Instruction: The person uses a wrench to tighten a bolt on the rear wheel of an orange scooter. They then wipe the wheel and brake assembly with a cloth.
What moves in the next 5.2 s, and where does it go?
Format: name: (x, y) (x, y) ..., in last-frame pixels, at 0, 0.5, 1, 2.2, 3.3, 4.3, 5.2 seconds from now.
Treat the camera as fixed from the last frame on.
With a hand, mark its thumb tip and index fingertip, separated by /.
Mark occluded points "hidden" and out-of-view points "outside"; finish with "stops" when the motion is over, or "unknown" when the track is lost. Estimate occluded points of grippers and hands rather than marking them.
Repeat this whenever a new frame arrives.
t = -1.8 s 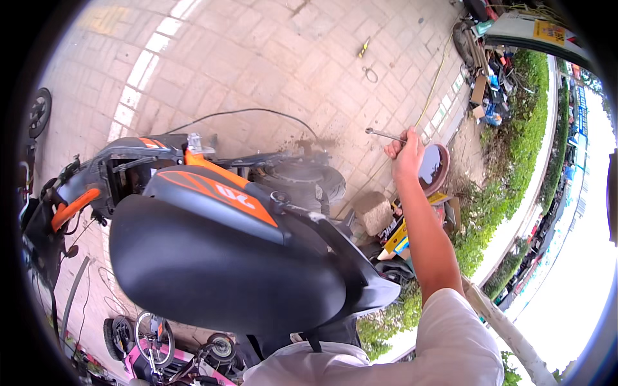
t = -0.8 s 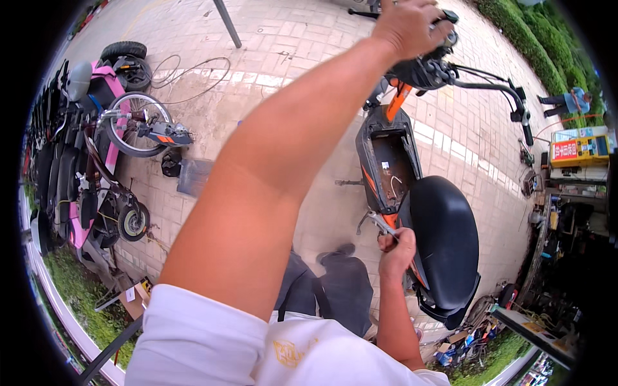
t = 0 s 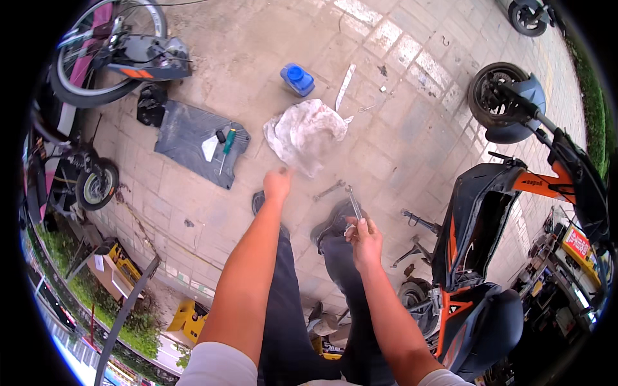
silver wrench: (354, 205) (350, 186) (358, 328) hidden hidden outside outside
dirty white cloth: (304, 135) (320, 152) (437, 303) outside outside outside outside
left hand: (291, 169)/(281, 173) (304, 178)/(305, 184) (364, 321)/(351, 250) outside outside/(411, 384) outside outside
right hand: (360, 219)/(356, 211) (349, 206)/(350, 195) (362, 372)/(340, 335) outside outside outside outside

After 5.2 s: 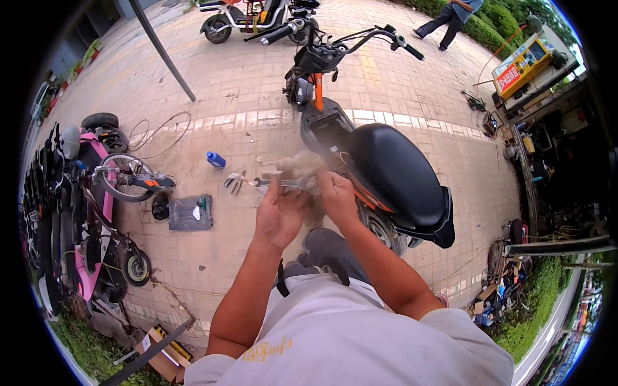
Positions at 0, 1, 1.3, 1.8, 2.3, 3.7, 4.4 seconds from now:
silver wrench: (285, 184) (287, 174) (322, 197) (384, 250) (432, 250) (421, 199) (406, 161)
dirty white cloth: (301, 177) (382, 161) (429, 221) (462, 236) (490, 266) (470, 167) (432, 223)
left hand: (270, 178)/(290, 171) (309, 147)/(325, 150) (356, 182)/(369, 188) (457, 244)/(459, 254) (499, 251)/(495, 261) (443, 188)/(438, 189) (430, 228)/(428, 227)
right hand: (320, 172)/(315, 185) (406, 163)/(398, 158) (459, 216)/(450, 213) (460, 251)/(454, 246) (495, 258)/(488, 255) (476, 164)/(474, 163) (427, 214)/(425, 214)

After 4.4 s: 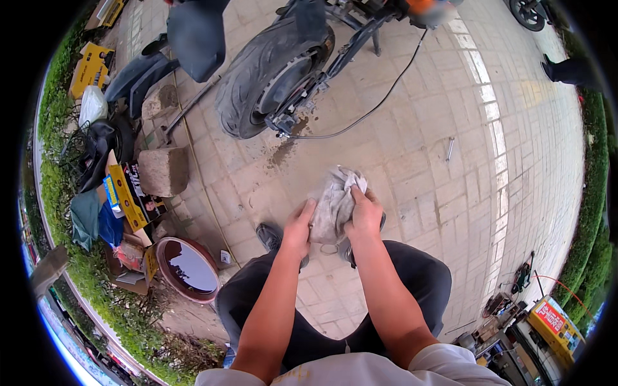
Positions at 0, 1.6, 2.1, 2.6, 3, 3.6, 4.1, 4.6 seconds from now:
dirty white cloth: (335, 205) (354, 156) (343, 150) (318, 138) (336, 146) (283, 152) (286, 127) (285, 128)
left hand: (317, 201)/(322, 199) (343, 156)/(343, 149) (326, 142)/(329, 134) (296, 133)/(302, 122) (326, 142)/(335, 132) (279, 149)/(277, 146) (288, 131)/(277, 126) (284, 130)/(272, 125)
right hand: (355, 185)/(352, 181) (390, 146)/(386, 148) (367, 164)/(377, 145) (364, 157)/(366, 154) (337, 149)/(337, 142) (304, 176)/(303, 163) (335, 200)/(335, 186) (335, 207)/(335, 191)

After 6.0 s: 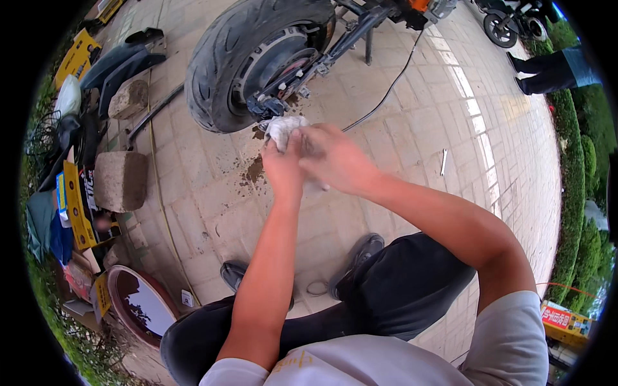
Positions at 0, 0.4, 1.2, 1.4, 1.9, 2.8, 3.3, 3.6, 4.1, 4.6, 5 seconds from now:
dirty white cloth: (287, 133) (297, 113) (277, 128) (276, 124) (310, 144) (265, 132) (264, 130) (269, 133) (265, 133) (287, 132) (281, 111)
left hand: (293, 133)/(290, 133) (265, 126)/(273, 121) (194, 100)/(202, 95) (206, 105)/(214, 101) (286, 153)/(280, 162) (247, 139)/(250, 130) (232, 137)/(239, 131) (229, 138)/(238, 134) (238, 142)/(245, 139) (280, 144)/(283, 140) (265, 106)/(260, 103)
right hand: (304, 161)/(304, 134) (304, 115)/(305, 98) (286, 114)/(275, 99) (284, 120)/(275, 108) (325, 123)/(312, 112) (271, 139)/(295, 120) (267, 122)/(286, 121) (273, 119)/(291, 114) (274, 118)/(295, 115) (291, 134)/(297, 129) (275, 141)/(278, 131)

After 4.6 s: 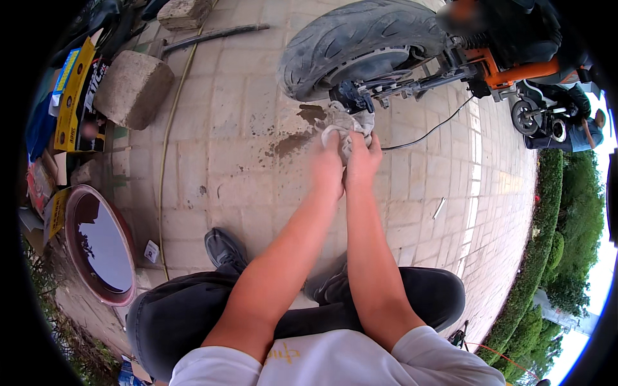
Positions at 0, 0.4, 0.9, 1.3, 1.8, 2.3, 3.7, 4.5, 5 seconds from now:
dirty white cloth: (346, 125) (349, 103) (346, 119) (360, 133) (337, 117) (346, 117) (361, 159) (395, 153) (437, 111)
left hand: (336, 133)/(333, 130) (340, 92)/(329, 85) (318, 84)/(331, 87) (337, 124)/(341, 125) (308, 89)/(304, 93) (319, 90)/(323, 95) (325, 141)/(315, 150) (390, 146)/(384, 126) (412, 95)/(431, 89)
right hand: (353, 129)/(355, 127) (351, 131)/(350, 122) (398, 176)/(395, 160) (361, 167)/(373, 150) (355, 153)/(357, 131) (385, 180)/(385, 164) (378, 155)/(373, 146) (433, 157)/(431, 144) (431, 166)/(442, 131)

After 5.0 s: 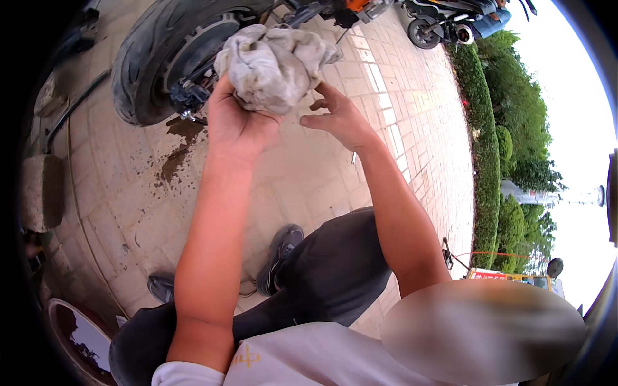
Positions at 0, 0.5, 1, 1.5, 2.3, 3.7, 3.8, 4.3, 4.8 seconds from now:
dirty white cloth: (272, 68) (264, 85) (279, 91) (228, 154) (185, 101) (187, 112) (186, 113) (190, 128) (212, 134)
left hand: (234, 67)/(259, 48) (234, 74)/(254, 64) (289, 114)/(275, 77) (222, 153)/(209, 154) (183, 96)/(168, 100) (183, 113)/(169, 105) (182, 112)/(168, 106) (170, 131)/(168, 124) (201, 138)/(189, 136)
right hand: (303, 124)/(308, 83) (330, 107)/(329, 105) (300, 80)/(279, 82) (297, 126)/(301, 114) (291, 149)/(284, 136) (305, 186)/(296, 159) (307, 189)/(299, 163) (327, 198)/(320, 171) (308, 193)/(294, 162)

